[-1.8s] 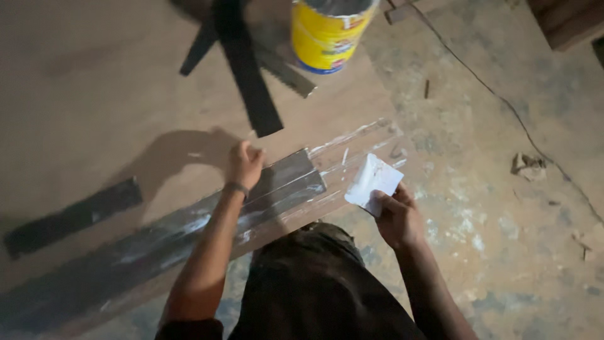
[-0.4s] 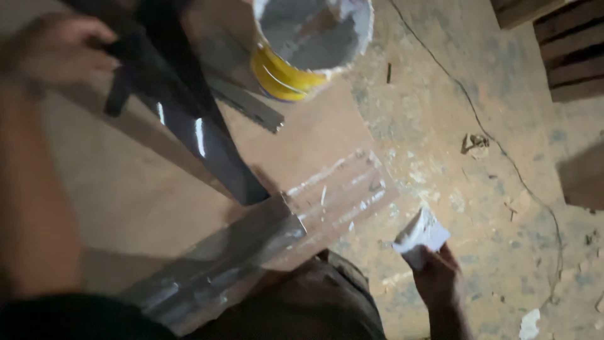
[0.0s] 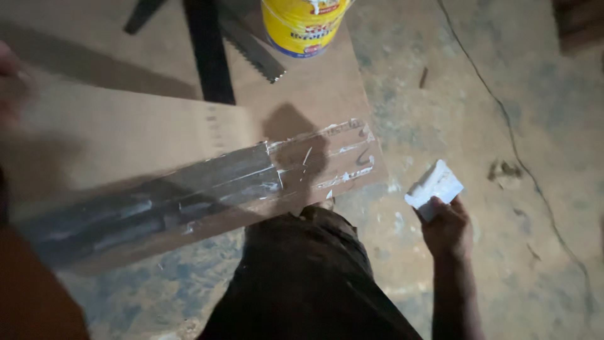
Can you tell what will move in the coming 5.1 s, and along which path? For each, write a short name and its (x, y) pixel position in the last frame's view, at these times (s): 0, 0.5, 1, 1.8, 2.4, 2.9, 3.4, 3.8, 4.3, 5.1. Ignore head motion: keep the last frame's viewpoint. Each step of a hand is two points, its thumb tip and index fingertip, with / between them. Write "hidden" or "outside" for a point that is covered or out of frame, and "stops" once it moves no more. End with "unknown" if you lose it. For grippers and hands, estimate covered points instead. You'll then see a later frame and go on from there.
white glue spreader card: (434, 189) (461, 194) (410, 180) (333, 136) (367, 181) (335, 141) (349, 136) (338, 125) (340, 100) (353, 125)
laminate strip with black face and printed brown back: (127, 127) (325, 175) (324, 156) (332, 122) (338, 130) (334, 128) (340, 116) stops
left hand: (58, 88)/(61, 87) (271, 212)/(277, 209) (280, 204)/(264, 189) (329, 189)/(327, 188) (338, 193)/(340, 190) (328, 187)/(328, 181) (325, 185)/(326, 181) (327, 184)/(325, 173) (325, 179)/(323, 174) (324, 180)/(318, 171)
right hand: (438, 200)/(437, 174) (462, 206)/(463, 182) (416, 190)/(413, 166) (362, 143)/(340, 133) (374, 174)/(363, 171) (343, 139)/(345, 136) (367, 134)/(360, 123) (355, 128)/(343, 117) (354, 105)/(351, 100) (360, 130)/(355, 123)

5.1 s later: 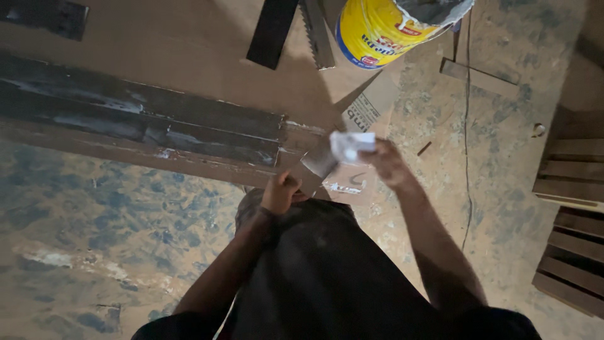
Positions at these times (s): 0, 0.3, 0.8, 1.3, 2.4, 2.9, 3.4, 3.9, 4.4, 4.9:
white glue spreader card: (352, 146) (356, 121) (344, 132) (318, 171) (322, 172) (318, 190) (338, 187) (325, 197) (332, 241) (424, 205)
laminate strip with black face and printed brown back: (342, 135) (340, 141) (340, 136) (340, 135) (340, 137) (333, 143) (334, 150) (333, 147) (333, 150) (348, 168)
left hand: (299, 180)/(297, 170) (298, 181)/(296, 173) (298, 181)/(299, 181) (302, 178)/(305, 180) (284, 168)/(306, 167) (302, 160)/(323, 171) (304, 163)/(321, 176) (303, 166)/(321, 176) (308, 167)/(332, 176) (329, 214)/(349, 193)
right hand: (356, 154)/(354, 147) (365, 135)/(357, 120) (351, 141)/(346, 131) (330, 171)/(331, 160) (330, 176)/(327, 170) (333, 197)/(329, 192) (351, 200)/(341, 189) (339, 211)/(335, 201) (360, 234)/(343, 233) (423, 214)/(429, 202)

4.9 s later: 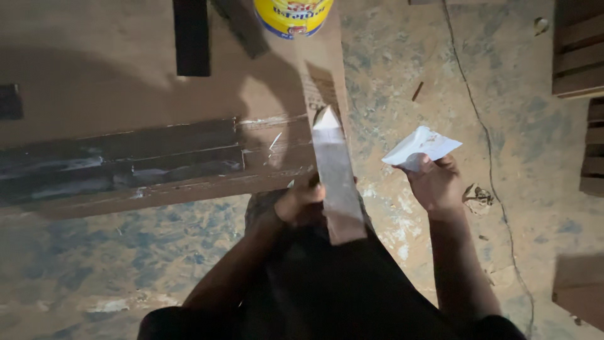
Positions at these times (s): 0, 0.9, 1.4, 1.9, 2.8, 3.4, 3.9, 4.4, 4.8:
white glue spreader card: (421, 149) (459, 76) (457, 92) (459, 101) (326, 129) (362, 37) (336, 59) (345, 48) (323, 85)
laminate strip with black face and printed brown back: (329, 142) (294, 86) (297, 83) (301, 82) (333, 90) (311, 96) (309, 102) stops
left hand: (324, 193)/(342, 165) (340, 111)/(338, 126) (243, 71)/(242, 39) (242, 70)/(241, 69) (301, 149)/(299, 147) (272, 161)/(278, 152) (276, 164)/(280, 159) (276, 164)/(282, 157) (278, 161)/(282, 151)
right hand: (424, 159)/(425, 144) (464, 86)/(462, 70) (462, 103)/(460, 89) (462, 111)/(459, 98) (342, 142)/(329, 127) (370, 41)/(365, 40) (352, 52)/(351, 53) (357, 51)/(352, 51) (334, 93)/(334, 94)

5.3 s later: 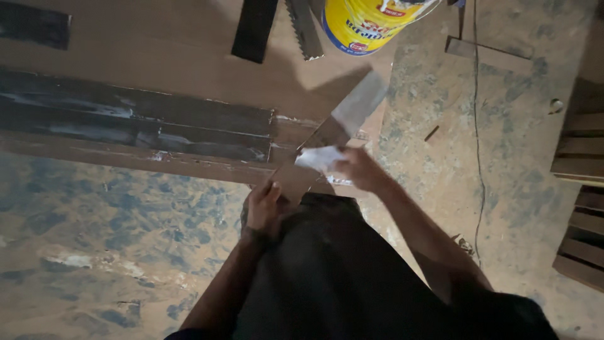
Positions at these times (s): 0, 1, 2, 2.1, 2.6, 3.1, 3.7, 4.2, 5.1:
white glue spreader card: (321, 159) (343, 127) (315, 155) (326, 150) (325, 170) (352, 161) (339, 142) (344, 122) (327, 177)
laminate strip with black face and printed brown back: (328, 134) (338, 127) (346, 120) (345, 118) (350, 133) (351, 126) (351, 122) stops
left hand: (278, 183)/(282, 178) (292, 169)/(298, 162) (296, 164)/(303, 162) (296, 163)/(304, 162) (301, 161)/(311, 162) (298, 162)/(306, 160) (306, 167)/(307, 170) (306, 166)/(307, 170) (299, 161)/(306, 154)
right hand: (333, 163)/(330, 165) (352, 144)/(350, 128) (326, 158)/(326, 159) (335, 151)/(331, 147) (337, 182)/(329, 165) (365, 167)/(350, 162) (345, 150)/(344, 149) (346, 131)/(343, 129) (339, 177)/(330, 170)

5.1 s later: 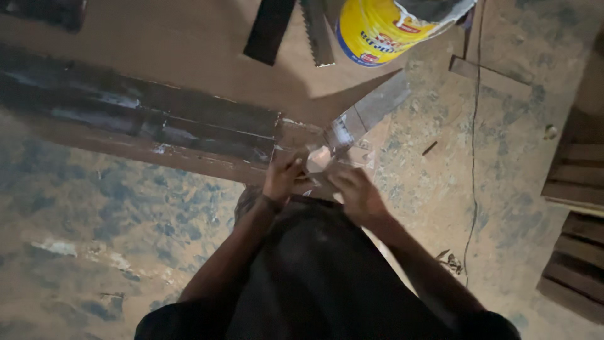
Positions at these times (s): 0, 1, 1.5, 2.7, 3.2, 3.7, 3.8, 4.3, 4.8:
white glue spreader card: (327, 178) (345, 160) (336, 230) (344, 166) (342, 183) (333, 235) (355, 231) (361, 210) (383, 203)
laminate strip with black face and printed brown back: (353, 123) (358, 129) (362, 129) (355, 130) (348, 135) (344, 133) (344, 132) (357, 140) (323, 129)
left hand: (299, 160)/(307, 154) (324, 144)/(332, 155) (335, 139)/(354, 154) (323, 150)/(329, 160) (322, 152)/(336, 158) (320, 150)/(322, 157) (324, 149)/(338, 155) (333, 154)/(358, 167) (316, 152)/(332, 151)
right hand: (339, 179)/(329, 171) (351, 173)/(346, 166) (356, 225)/(347, 225) (352, 177)/(347, 166) (353, 189)/(343, 179) (350, 231)/(341, 229) (377, 233)/(371, 234) (367, 214)/(360, 198) (380, 220)/(377, 209)

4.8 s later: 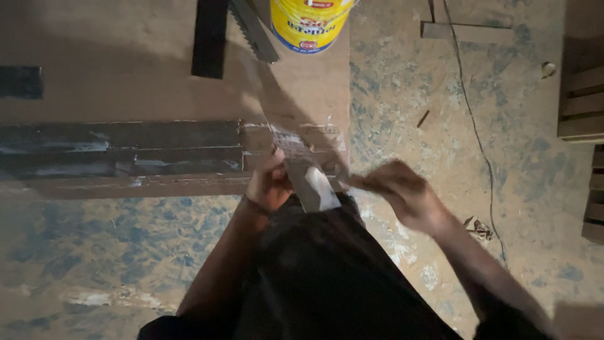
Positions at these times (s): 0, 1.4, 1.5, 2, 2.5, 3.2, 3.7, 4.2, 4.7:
white glue spreader card: (357, 181) (338, 168) (328, 170) (324, 182) (312, 168) (318, 125) (303, 131) (333, 121) (296, 185)
laminate strip with black face and printed brown back: (285, 130) (220, 92) (230, 93) (222, 79) (229, 79) (258, 85) (266, 89) (254, 83) (223, 100)
left hand: (283, 153)/(302, 148) (257, 169)/(253, 113) (269, 173)/(263, 114) (275, 152)/(258, 102) (280, 166)/(270, 111) (280, 176)/(280, 119) (280, 170)/(296, 142) (258, 161)/(277, 126) (242, 139)/(243, 108)
right hand: (361, 199)/(351, 189) (346, 178)/(335, 163) (339, 178)/(331, 169) (339, 184)/(329, 169) (328, 179)/(320, 171) (327, 136)/(316, 119) (311, 141)/(303, 130) (336, 141)/(335, 131) (313, 198)/(302, 182)

